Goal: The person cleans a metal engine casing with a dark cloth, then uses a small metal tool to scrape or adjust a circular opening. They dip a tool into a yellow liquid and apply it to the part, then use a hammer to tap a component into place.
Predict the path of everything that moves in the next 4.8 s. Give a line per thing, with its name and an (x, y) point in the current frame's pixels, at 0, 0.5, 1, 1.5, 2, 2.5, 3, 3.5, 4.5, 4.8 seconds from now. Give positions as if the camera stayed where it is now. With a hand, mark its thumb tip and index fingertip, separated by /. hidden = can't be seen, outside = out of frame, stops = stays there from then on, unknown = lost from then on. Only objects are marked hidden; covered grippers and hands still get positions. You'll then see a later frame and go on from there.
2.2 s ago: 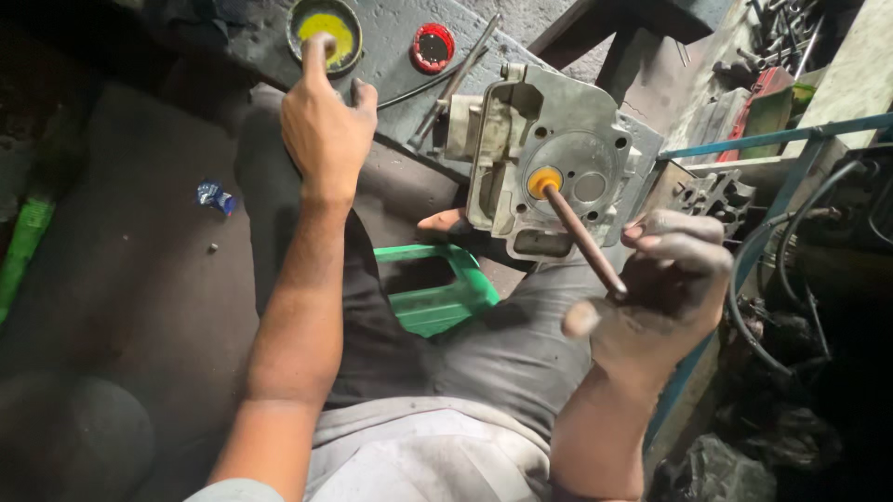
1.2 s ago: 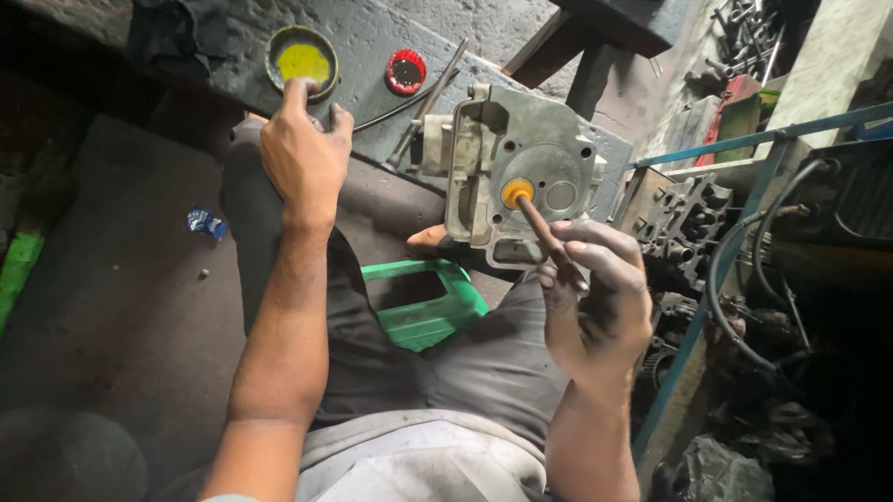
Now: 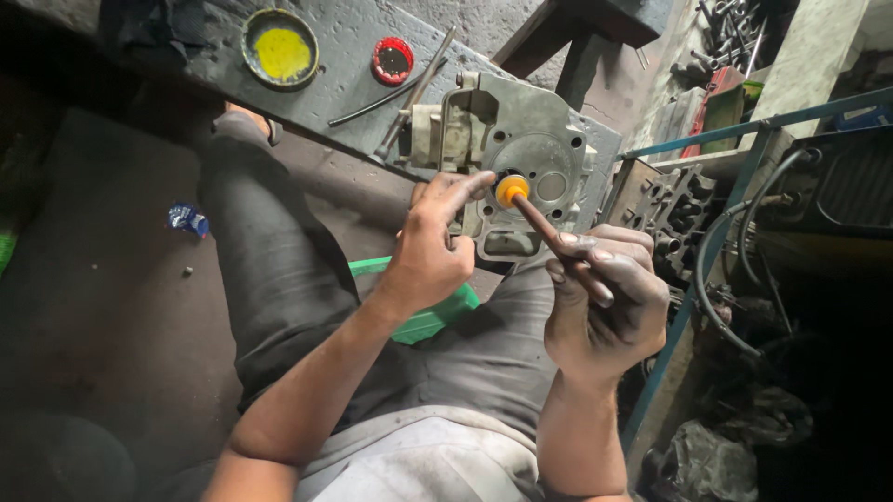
wooden lapping stick with orange suction cup: (557, 243) (560, 241) (556, 231) (536, 233) (546, 223) (571, 242) (552, 230) (521, 221) (527, 210) (543, 225)
left hand: (453, 238)/(492, 175) (460, 238)/(491, 170) (342, 127)/(299, 49) (218, 43)/(173, 34) (612, 356)/(630, 257) (632, 382)/(672, 341) (681, 391)/(704, 261) (690, 339)/(712, 193) (670, 298)/(683, 195) (595, 315)/(595, 236)
right hand: (553, 262)/(601, 255) (555, 249)/(589, 243) (551, 243)/(578, 242) (520, 307)/(591, 205) (607, 263)/(619, 221) (718, 242)/(696, 171) (683, 275)/(646, 206) (695, 226)/(636, 176) (749, 216)/(682, 162) (708, 190)/(686, 121)

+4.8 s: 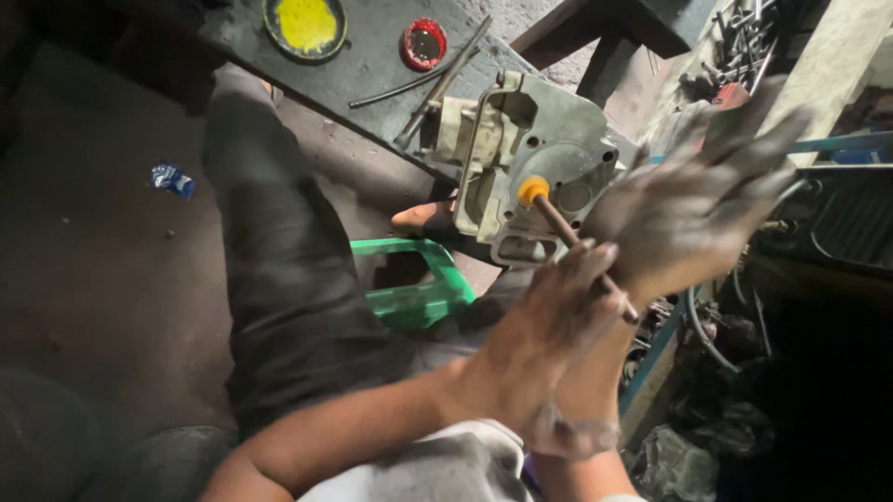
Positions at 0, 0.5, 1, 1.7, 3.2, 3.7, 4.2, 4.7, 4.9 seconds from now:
wooden lapping stick with orange suction cup: (578, 247) (585, 239) (595, 288) (753, 421) (652, 349) (627, 317) (604, 287) stops
metal engine valve: hidden hidden hidden (615, 354) (518, 359) (482, 313) (500, 319) (436, 383) (493, 401)
dark cloth rag: outside outside outside (214, 145) (455, 353) (455, 342) (475, 368) (510, 410) (534, 420)
left hand: (630, 351)/(649, 274) (594, 442)/(585, 308) (212, 30)/outside (227, 138)/(190, 142) (483, 383)/(470, 372) (463, 357)/(450, 338) (475, 354)/(471, 333) (396, 368)/(438, 344) (435, 373)/(477, 359)
right hand: (758, 229)/(740, 152) (802, 211)/(789, 151) (588, 313)/(611, 310) (853, 436)/(795, 402) (581, 339)/(579, 332) (587, 247)/(598, 235) (566, 313)/(569, 302) (553, 418)/(540, 415) (540, 455)/(523, 437)

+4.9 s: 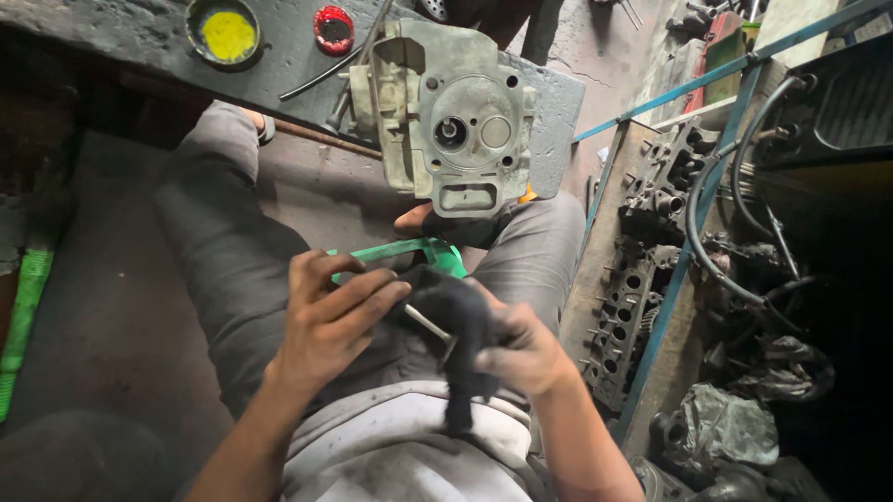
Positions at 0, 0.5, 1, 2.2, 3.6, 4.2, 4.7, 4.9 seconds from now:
metal engine valve: (427, 323) (406, 337) (453, 283) (462, 320) (465, 310) (453, 309) (448, 312) (434, 290)
dark cloth rag: (458, 328) (424, 338) (450, 334) (436, 381) (449, 403) (468, 390) (454, 389) (450, 360)
left hand: (375, 310)/(400, 283) (390, 330)/(407, 313) (407, 307)/(413, 276) (421, 307)/(434, 312) (467, 293)/(454, 275) (439, 296)/(422, 271) (432, 287)/(444, 253) (393, 291)/(425, 253)
right hand: (479, 367)/(463, 355) (434, 348)/(420, 329) (462, 321)/(443, 290) (460, 317)/(440, 296) (440, 348)/(435, 327) (456, 348)/(457, 302) (437, 345)/(425, 325) (441, 328)/(433, 290)

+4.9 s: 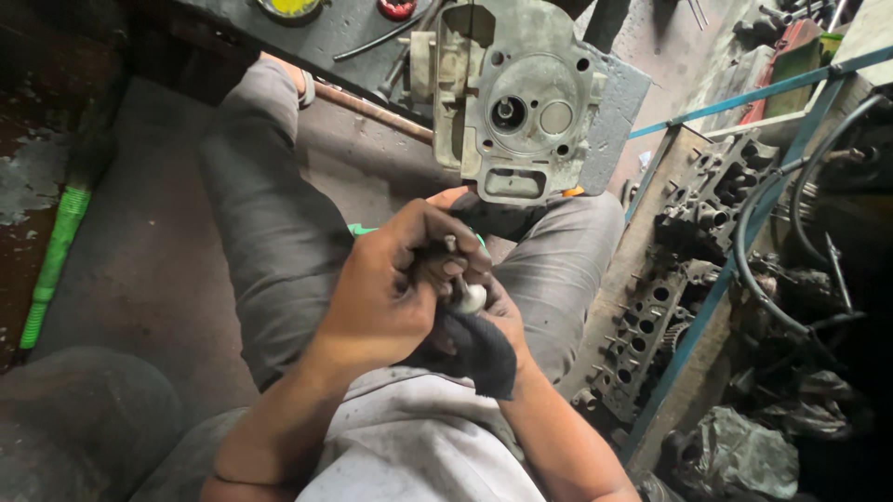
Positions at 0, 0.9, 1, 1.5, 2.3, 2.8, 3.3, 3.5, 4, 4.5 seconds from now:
metal engine valve: (462, 276) (303, 29) (304, 28) (278, 8) (277, 35) stops
dark cloth rag: (472, 349) (471, 282) (470, 284) (468, 272) (553, 235) (499, 141) (513, 142) (499, 159) (510, 140) (493, 145)
left hand: (429, 272)/(469, 237) (305, 3)/outside (301, 1)/outside (285, 0)/outside (474, 124)/(460, 102) (443, 90)/(423, 70) (442, 88)/(421, 76) (445, 94)/(425, 82) stops
right hand: (466, 315)/(460, 275) (496, 280)/(474, 247) (500, 281)/(472, 248) (504, 247)/(481, 230) (599, 234)/(552, 215) (511, 162)/(512, 147) (513, 127)/(496, 139) (526, 112)/(517, 123) (508, 111)/(511, 121) (488, 154)/(505, 141)

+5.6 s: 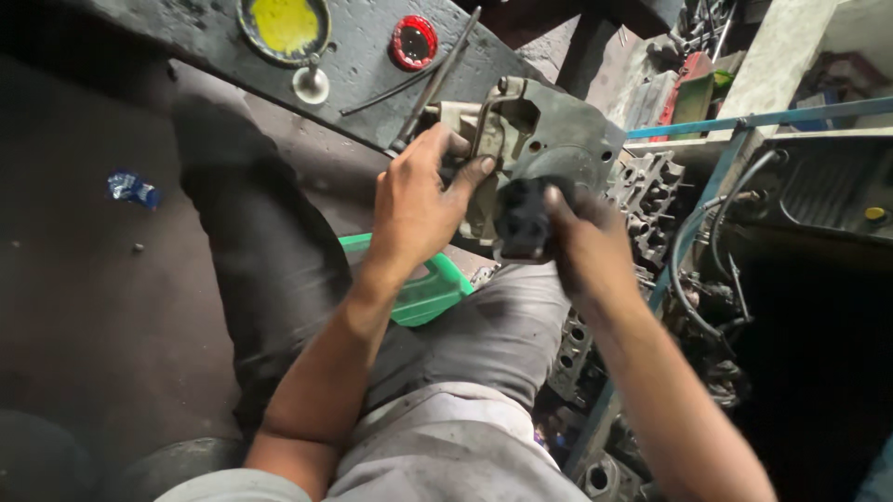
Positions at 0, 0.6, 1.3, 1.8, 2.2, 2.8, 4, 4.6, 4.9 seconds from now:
dark cloth rag: (527, 216) (525, 199) (532, 194) (528, 195) (534, 189) (530, 190) (525, 187) (548, 224) (525, 185)
left hand: (490, 160)/(460, 146) (489, 164)/(461, 149) (652, 421)/(633, 369) outside/(772, 472) outside/(785, 473) (795, 498)/(801, 448) (493, 153)/(484, 152) (483, 161)/(461, 154) (480, 155)/(462, 153)
right hand: (546, 184)/(531, 186) (534, 243)/(540, 217) (523, 198)/(531, 196) (516, 198)/(525, 198) (520, 193)/(529, 196) (515, 194)/(528, 197) (510, 201)/(536, 205) (588, 218)/(568, 230) (528, 220)/(536, 222)

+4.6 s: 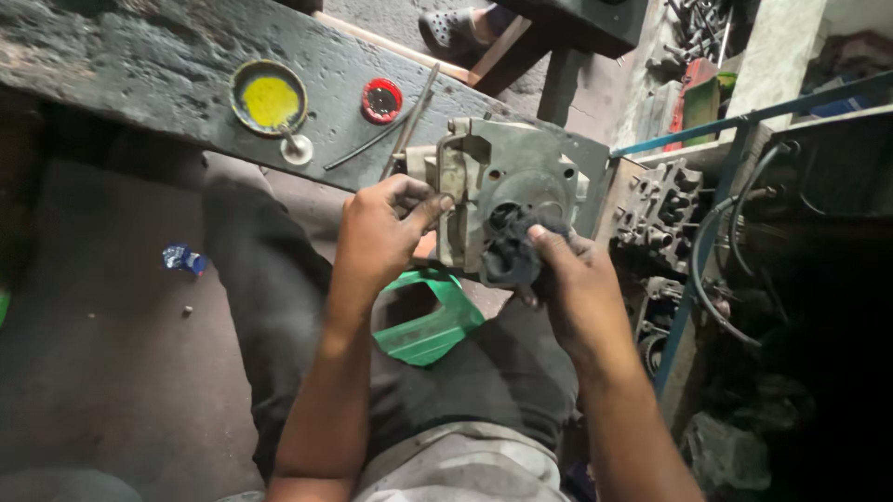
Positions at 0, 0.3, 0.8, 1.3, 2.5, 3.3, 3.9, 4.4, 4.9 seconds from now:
dark cloth rag: (516, 251) (494, 216) (518, 256) (498, 237) (521, 370) (534, 292) (495, 264) (495, 227) (505, 254)
left hand: (448, 202)/(431, 198) (444, 198)/(430, 196) (445, 199)/(430, 200) (444, 204)/(427, 204) (503, 371)/(521, 346) (453, 220)/(425, 208) (449, 226)/(429, 220) stops
right hand: (552, 241)/(538, 254) (502, 249)/(510, 249) (545, 241)/(530, 249) (513, 220)/(497, 220) (575, 355)/(577, 329) (531, 281)/(523, 256) (499, 226)/(488, 233) (485, 247)/(499, 235) (512, 228)/(503, 234)

